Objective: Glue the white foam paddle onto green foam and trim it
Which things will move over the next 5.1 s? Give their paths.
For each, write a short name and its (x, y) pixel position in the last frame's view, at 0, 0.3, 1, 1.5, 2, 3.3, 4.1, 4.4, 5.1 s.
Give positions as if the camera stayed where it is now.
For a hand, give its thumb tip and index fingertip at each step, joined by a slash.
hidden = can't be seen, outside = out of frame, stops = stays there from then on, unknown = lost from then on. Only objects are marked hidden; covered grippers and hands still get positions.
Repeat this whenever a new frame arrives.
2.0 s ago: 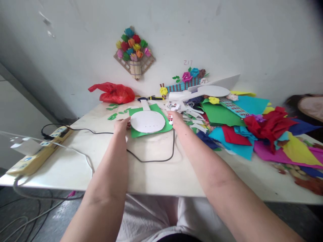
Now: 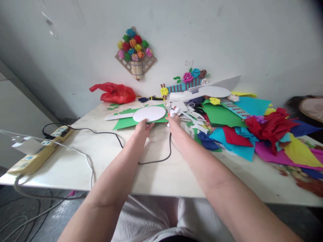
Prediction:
left hand: (148, 120)/(146, 118) (157, 117)/(156, 122) (148, 126)/(151, 119) (147, 126)/(149, 119) (148, 125)/(148, 119) (147, 119)/(145, 115) stops
right hand: (165, 118)/(168, 114) (166, 119)/(167, 115) (166, 121)/(167, 116) (166, 120)/(167, 116) (170, 113)/(171, 112) (173, 117)/(175, 118) (174, 116)/(179, 117) (175, 115)/(178, 116) (173, 118)/(177, 118)

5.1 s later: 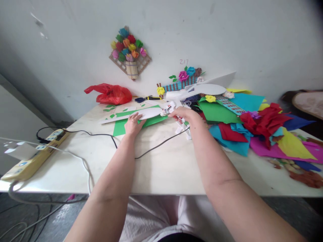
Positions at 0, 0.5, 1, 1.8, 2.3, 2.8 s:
right hand: (169, 117)/(173, 117) (165, 120)/(171, 119) (167, 119)/(172, 120) (167, 116)/(169, 117) (163, 113)/(164, 115) unknown

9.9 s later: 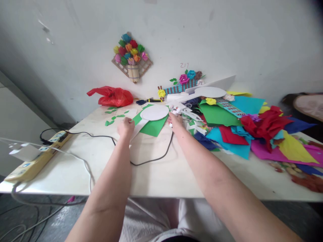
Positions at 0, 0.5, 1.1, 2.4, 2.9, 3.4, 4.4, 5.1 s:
white foam paddle: (153, 114) (148, 117) (147, 117) (146, 117) (146, 114) (148, 115) (151, 108) (152, 106)
green foam sheet: (151, 121) (150, 124) (152, 127) (152, 127) (152, 131) (152, 130) (155, 123) (155, 123)
white corded hot glue gun: (175, 112) (171, 112) (172, 113) (165, 111) (162, 112) (165, 112) (172, 111) (169, 112)
left hand: (133, 122)/(131, 121) (143, 128)/(138, 131) (150, 124)/(147, 119) (135, 126)/(139, 118) (140, 125)/(142, 117) (144, 125)/(145, 116) (142, 117)/(143, 112) (144, 115)/(143, 111)
right hand: (169, 113)/(171, 114) (164, 113)/(166, 115) (166, 112)/(167, 114) (159, 110)/(159, 116) (157, 111)/(156, 116) (159, 110)/(158, 115) (167, 113)/(168, 114) (162, 114)/(165, 116)

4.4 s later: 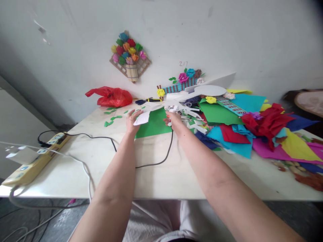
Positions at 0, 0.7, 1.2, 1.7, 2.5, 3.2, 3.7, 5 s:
white corded hot glue gun: (171, 110) (168, 112) (166, 112) (163, 113) (169, 111) (174, 110) (174, 110) (170, 105)

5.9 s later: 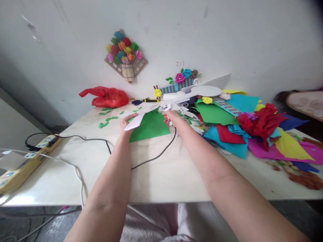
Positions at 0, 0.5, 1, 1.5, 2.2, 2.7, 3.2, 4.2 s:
white corded hot glue gun: (167, 109) (163, 112) (168, 111) (170, 110) (160, 114) (159, 113) (164, 111) (160, 111)
right hand: (162, 114)/(164, 116) (159, 118)/(161, 119) (164, 116)/(165, 118) (165, 115)/(166, 117) (156, 121)/(159, 122) (155, 122)/(158, 123) (162, 119)/(164, 119) (154, 116)/(155, 118)

